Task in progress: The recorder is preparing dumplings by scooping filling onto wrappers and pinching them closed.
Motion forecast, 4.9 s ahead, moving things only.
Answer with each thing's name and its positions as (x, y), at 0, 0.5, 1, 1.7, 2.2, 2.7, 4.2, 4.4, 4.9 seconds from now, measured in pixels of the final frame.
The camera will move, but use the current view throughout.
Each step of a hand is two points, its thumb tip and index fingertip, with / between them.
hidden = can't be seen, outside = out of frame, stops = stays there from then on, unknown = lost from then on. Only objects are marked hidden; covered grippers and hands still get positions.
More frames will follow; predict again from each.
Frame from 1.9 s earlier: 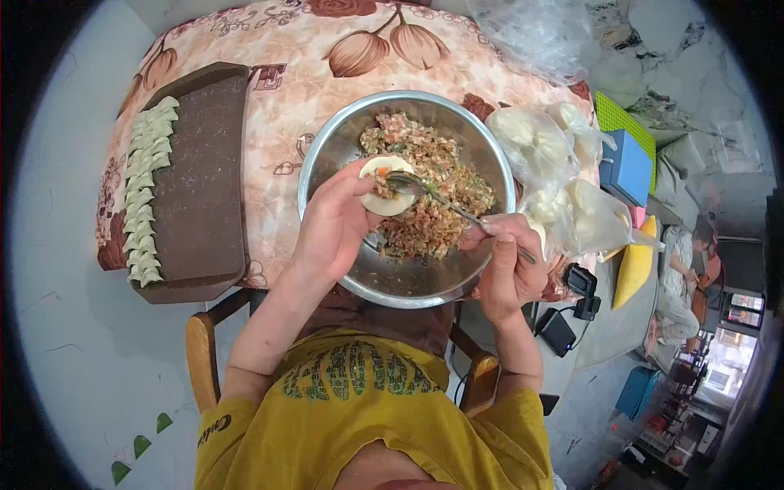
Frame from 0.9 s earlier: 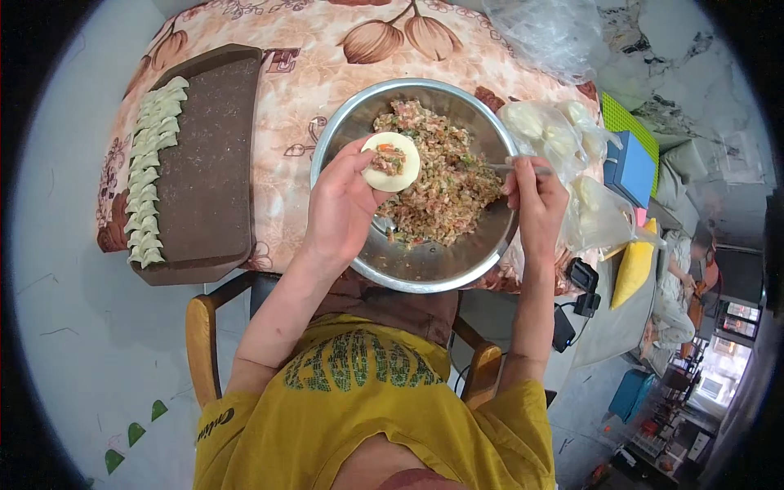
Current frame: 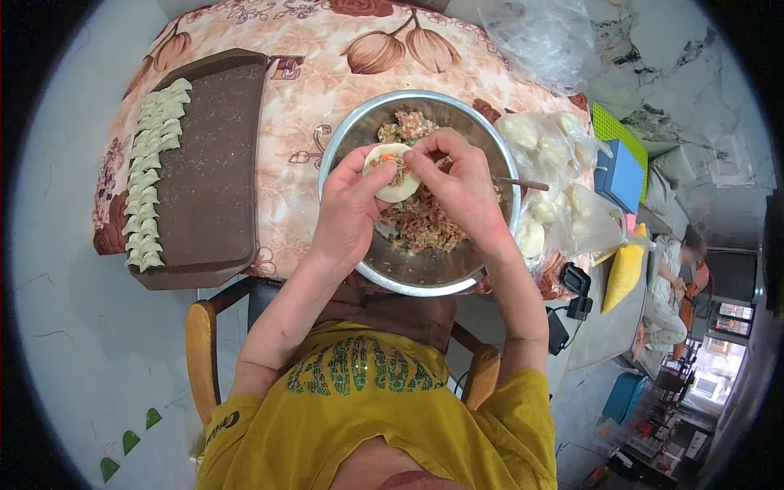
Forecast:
dumpling wrapper with filling: (392, 171) (369, 136) (371, 139) (374, 154) (379, 155) (383, 154) (380, 160) (382, 153) (386, 164)
left hand: (387, 163)/(395, 145) (354, 119)/(367, 107) (358, 124)/(369, 108) (367, 135)/(370, 123) (370, 131)/(378, 123) (374, 141)/(375, 127) (370, 143)/(373, 130) (367, 140)/(369, 129) (374, 150)/(376, 137)
right hand: (411, 155)/(417, 155) (382, 124)/(391, 122) (379, 121)/(385, 119) (386, 134)/(384, 122) (393, 131)/(400, 125) (395, 137)/(402, 130) (389, 140)/(398, 129) (393, 136)/(404, 129) (393, 146)/(397, 140)

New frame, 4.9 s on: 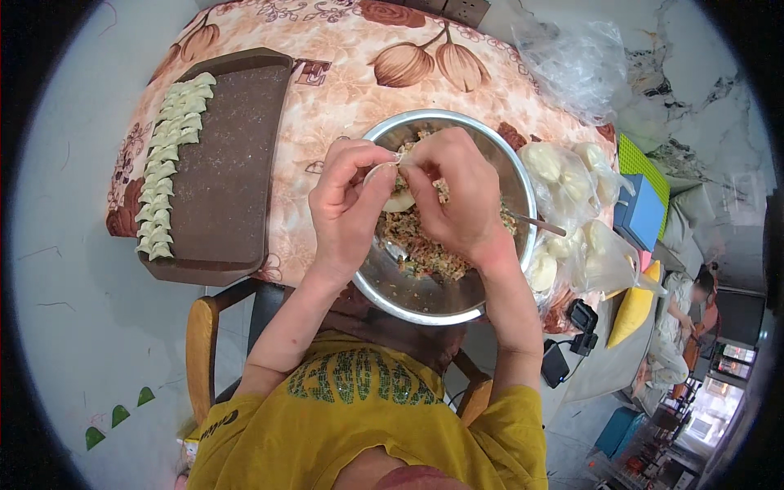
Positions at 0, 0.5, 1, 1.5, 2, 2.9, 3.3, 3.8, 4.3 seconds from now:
dumpling wrapper with filling: (399, 189) (402, 182) (393, 180) (402, 178) (401, 181) (406, 182) (416, 178) (404, 186) (378, 162)
left hand: (389, 172)/(392, 159) (404, 182)/(393, 151) (389, 176)/(385, 158) (389, 174)/(384, 156) (391, 176)/(393, 166) (387, 183)/(389, 166) (388, 186)/(402, 133) (403, 196)/(409, 144) (382, 167)/(384, 132)
right hand: (409, 171)/(413, 166) (418, 163)/(429, 155) (415, 179)/(411, 173) (424, 166)/(428, 159) (414, 175)/(415, 166) (416, 174)/(417, 161) (424, 162)/(430, 154) (417, 180)/(415, 162) (410, 186)/(396, 167)

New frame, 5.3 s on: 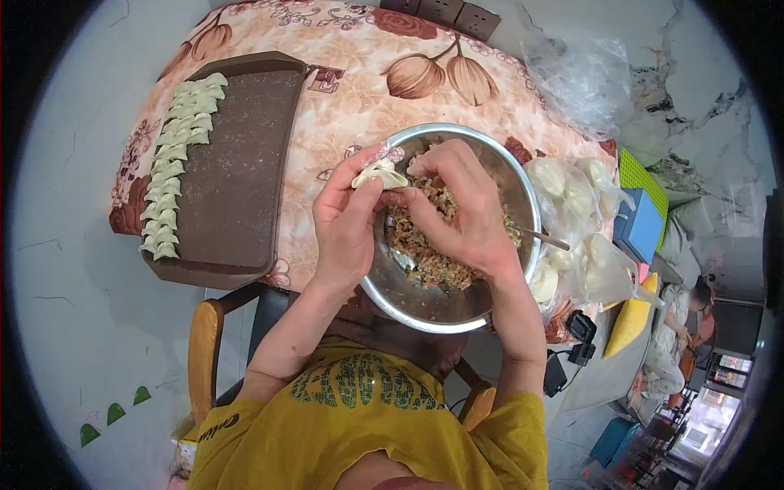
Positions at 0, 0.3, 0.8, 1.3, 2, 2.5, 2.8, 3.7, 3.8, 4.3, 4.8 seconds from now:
dumpling wrapper with filling: (381, 176) (382, 176) (383, 181) (385, 181) (390, 182) stops
left hand: (375, 180)/(380, 146) (380, 181)/(381, 148) (385, 185)/(387, 151) (387, 186)/(391, 155) (395, 192)/(398, 156) (395, 201)/(400, 152) (397, 202)/(401, 155) (398, 199)/(396, 152) (398, 198)/(396, 152) (395, 194)/(396, 157) (395, 199)/(400, 158)
right hand: (413, 193)/(422, 170) (413, 194)/(421, 180) (413, 194)/(422, 185) (416, 196)/(423, 186) (416, 190)/(425, 184) (415, 189)/(425, 180) (416, 189)/(424, 181) (418, 187)/(424, 179) (418, 189)/(425, 182) (417, 189)/(422, 179) (415, 192)/(423, 186)

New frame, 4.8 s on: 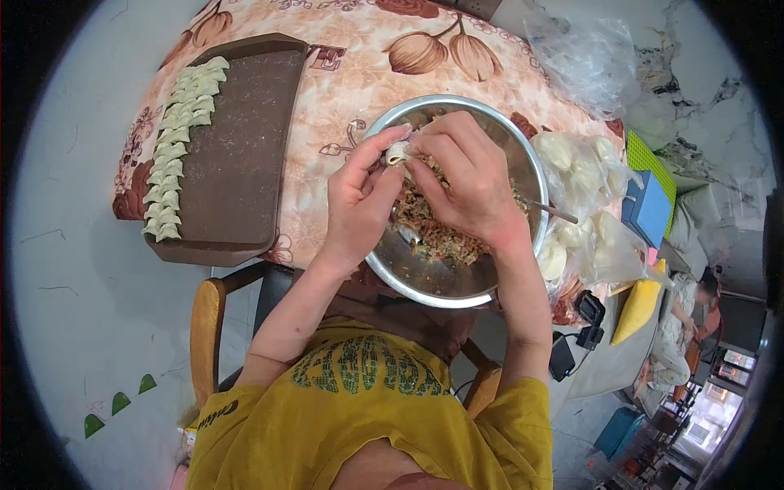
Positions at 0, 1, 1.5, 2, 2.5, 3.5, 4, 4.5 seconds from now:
left hand: (398, 169)/(403, 127) (403, 177)/(415, 137) (405, 179)/(416, 142) (405, 179)/(417, 143) (408, 175)/(417, 142) (398, 161)/(376, 126) (395, 162)/(378, 125) (398, 165)/(383, 127)
right hand: (418, 160)/(426, 153) (421, 166)/(426, 156) (421, 169)/(423, 155) (421, 170)/(423, 155) (419, 170)/(415, 152) (419, 147)/(424, 140) stops

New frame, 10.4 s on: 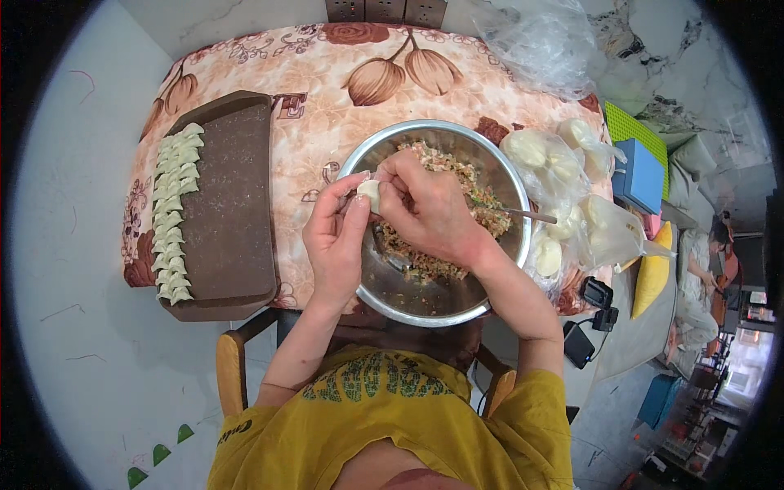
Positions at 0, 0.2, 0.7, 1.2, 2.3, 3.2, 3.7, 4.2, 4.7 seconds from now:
dumpling wrapper with filling: (370, 194) (370, 193) (370, 196) (372, 197) (376, 202) (376, 207) (354, 187) (354, 181) (322, 191)
left hand: (362, 200)/(361, 175) (363, 199)/(361, 175) (361, 200)/(358, 177) (365, 200)/(361, 179) (366, 202)/(364, 183) (367, 201)/(368, 184) (338, 190)/(335, 169) (347, 192)/(333, 165) (321, 203)/(306, 177)
right hand: (384, 189)/(389, 177) (385, 190)/(388, 176) (384, 188)/(387, 177) (383, 190)/(387, 178) (379, 196)/(384, 185) (378, 196)/(381, 184) (389, 178)/(403, 177) (371, 204)/(384, 203) (376, 213)/(386, 213)

